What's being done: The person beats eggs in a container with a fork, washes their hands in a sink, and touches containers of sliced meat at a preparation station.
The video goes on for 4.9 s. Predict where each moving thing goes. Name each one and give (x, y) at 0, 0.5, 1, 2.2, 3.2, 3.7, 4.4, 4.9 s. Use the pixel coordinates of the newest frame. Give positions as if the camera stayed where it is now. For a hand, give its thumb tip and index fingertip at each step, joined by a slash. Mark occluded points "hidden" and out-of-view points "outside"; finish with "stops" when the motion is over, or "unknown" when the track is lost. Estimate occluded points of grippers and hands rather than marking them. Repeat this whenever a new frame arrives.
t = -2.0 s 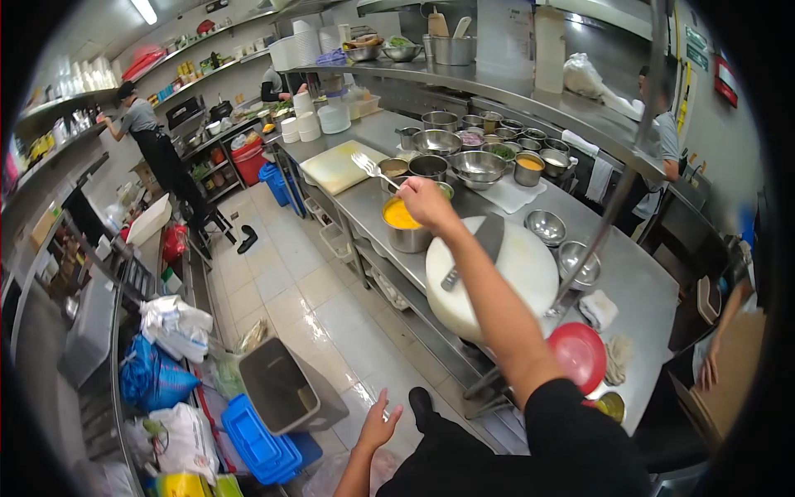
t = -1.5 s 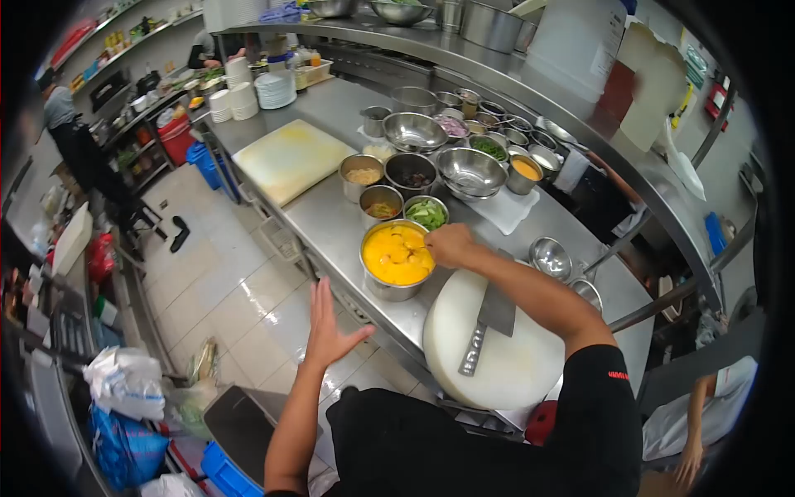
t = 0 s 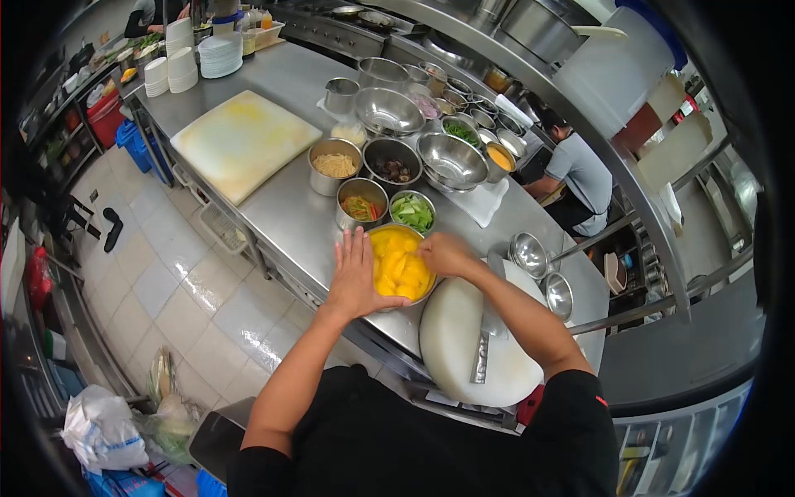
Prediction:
round steel container of eggs: (399, 266) (399, 266) hidden (391, 277) stops
right hand: (422, 256)/(423, 261) (425, 273)/(426, 274) (426, 261)/(429, 264) (391, 313)/(390, 312) (419, 294)/(411, 294) (413, 295)/(417, 299) (410, 291)/(410, 293) (418, 307)/(417, 307)

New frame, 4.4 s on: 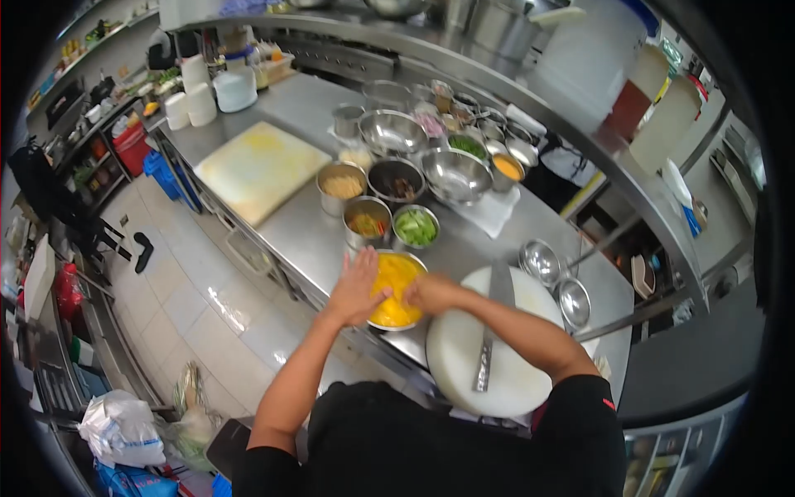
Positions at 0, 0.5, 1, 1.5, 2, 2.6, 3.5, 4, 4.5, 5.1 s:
metal fork: hidden hidden hidden (406, 277) (403, 293) hidden hidden hidden (398, 316) (405, 299)
round steel container of eggs: (394, 291) (393, 290) (392, 289) (394, 289) (394, 279) (368, 291) (358, 294) (361, 295) stops
right hand: (411, 300)/(412, 303) (415, 314)/(416, 314) (401, 291)/(399, 288) (421, 289)/(421, 286) (420, 304)/(414, 308) (418, 298)/(415, 300) (398, 308)/(400, 313) (412, 307)/(409, 306) (402, 309)/(400, 310) (409, 297)/(407, 294)

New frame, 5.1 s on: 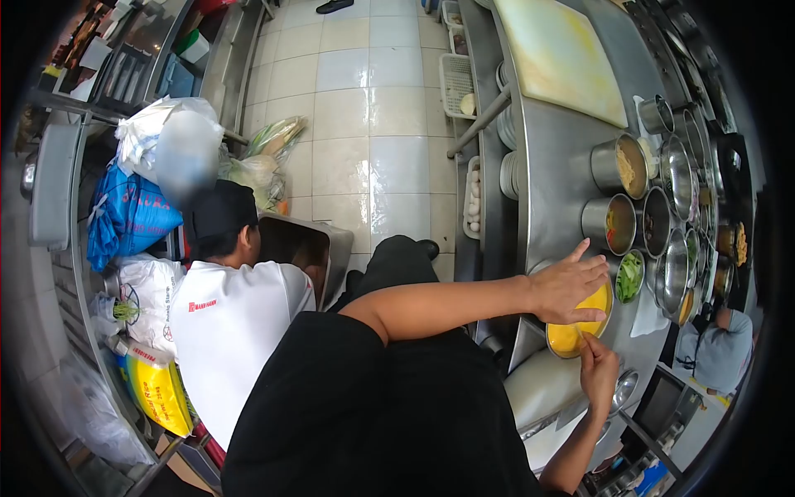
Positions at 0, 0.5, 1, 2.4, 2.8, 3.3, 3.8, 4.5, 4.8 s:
round steel container of eggs: (576, 312) (579, 314) (593, 321) (591, 324) (585, 321) (576, 319) (576, 321) (590, 323) (591, 325)
right hand: (585, 345)/(584, 336) (584, 341)/(583, 337) (588, 347)/(581, 343) (575, 351)/(571, 346) (575, 343)/(574, 340) (579, 342)/(575, 336) (576, 347)/(571, 346) (578, 347)/(574, 346) (588, 346)/(581, 342)

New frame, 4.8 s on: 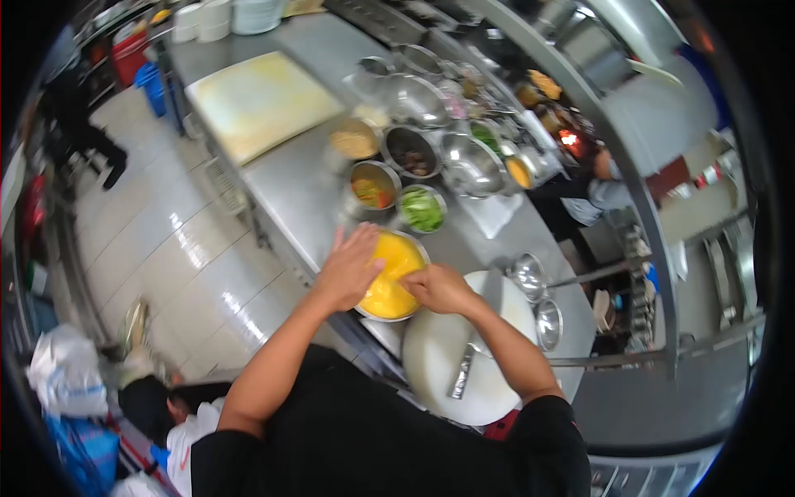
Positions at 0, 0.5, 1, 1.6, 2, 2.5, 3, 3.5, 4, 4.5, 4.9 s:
metal fork: (397, 281) (404, 272) (410, 267) (393, 294) (406, 288) (404, 297) (404, 301) (405, 300) (418, 280) (427, 272) (407, 292)
right hand: (413, 289)/(407, 292) (408, 295)/(399, 294) (415, 288)/(409, 289) (406, 298)/(400, 301) (420, 296)/(411, 292) (425, 294)/(420, 291) (418, 304)/(406, 301) (422, 308)/(412, 301) (424, 301)/(413, 298) (429, 295)/(423, 292) (422, 300)/(414, 300)

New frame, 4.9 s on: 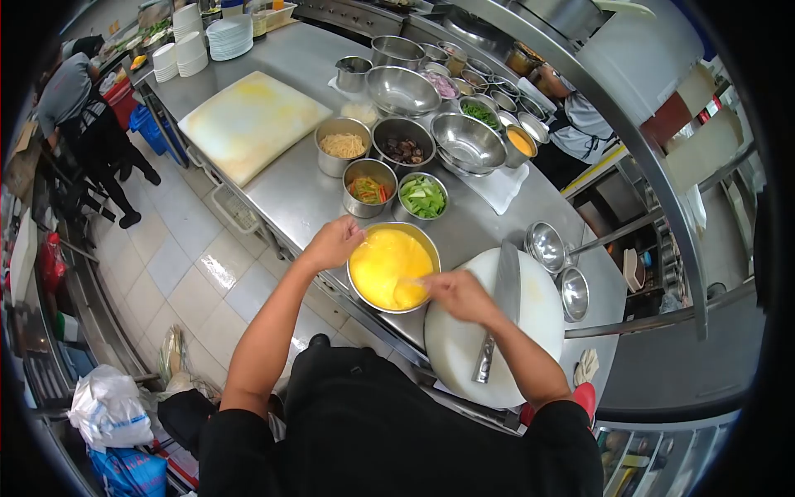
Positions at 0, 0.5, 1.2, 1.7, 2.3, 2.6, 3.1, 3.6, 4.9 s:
metal fork: (414, 282) (418, 270) (408, 282) (412, 276) (422, 258) (407, 288) (401, 292) (390, 263) (396, 277)
round steel container of eggs: (394, 267) (392, 263) (391, 264) (389, 257) (384, 259) (380, 261) stops
left hand: (367, 235)/(354, 239) (345, 270)/(348, 286) (376, 216)/(363, 239) (352, 240)/(337, 260) (345, 239)/(340, 261) (328, 227)/(327, 249) (363, 210)/(351, 229) (321, 234)/(331, 261) (325, 230)/(329, 251)
right hand: (430, 288)/(422, 289) (436, 281)/(426, 275) (422, 292)/(408, 289) (430, 283)/(419, 280) (436, 274)/(435, 271) (427, 287)/(422, 284) (418, 288)/(412, 284) (409, 270)/(395, 267) (411, 280)/(405, 282)

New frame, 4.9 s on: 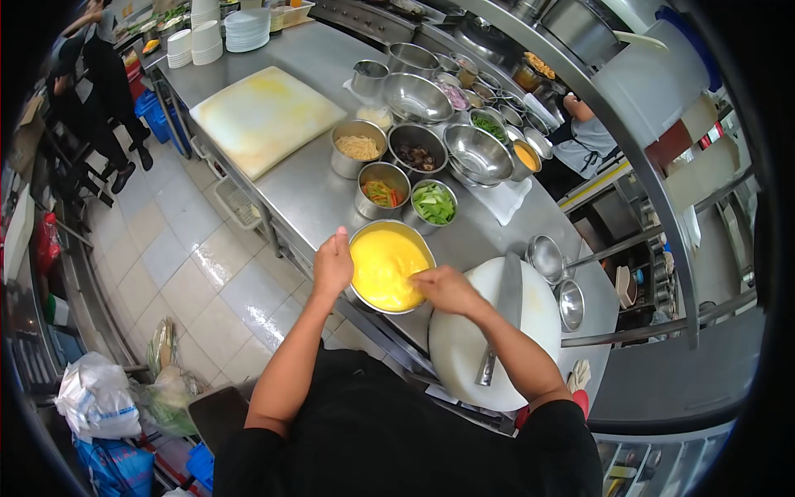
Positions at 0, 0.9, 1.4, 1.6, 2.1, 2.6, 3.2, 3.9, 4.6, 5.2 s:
metal fork: (409, 280) (417, 287) (409, 298) (424, 285) (415, 291) (408, 296) (431, 266) (431, 266) (431, 264) (413, 294)
right hand: (423, 282)/(416, 285) (427, 291)/(418, 287) (419, 303)/(412, 301) (433, 298)/(427, 298) (428, 303)/(422, 304) (424, 300)/(413, 299) (433, 288)/(424, 286) (441, 277)/(435, 272) (433, 282)/(425, 281) (432, 291)/(422, 290)

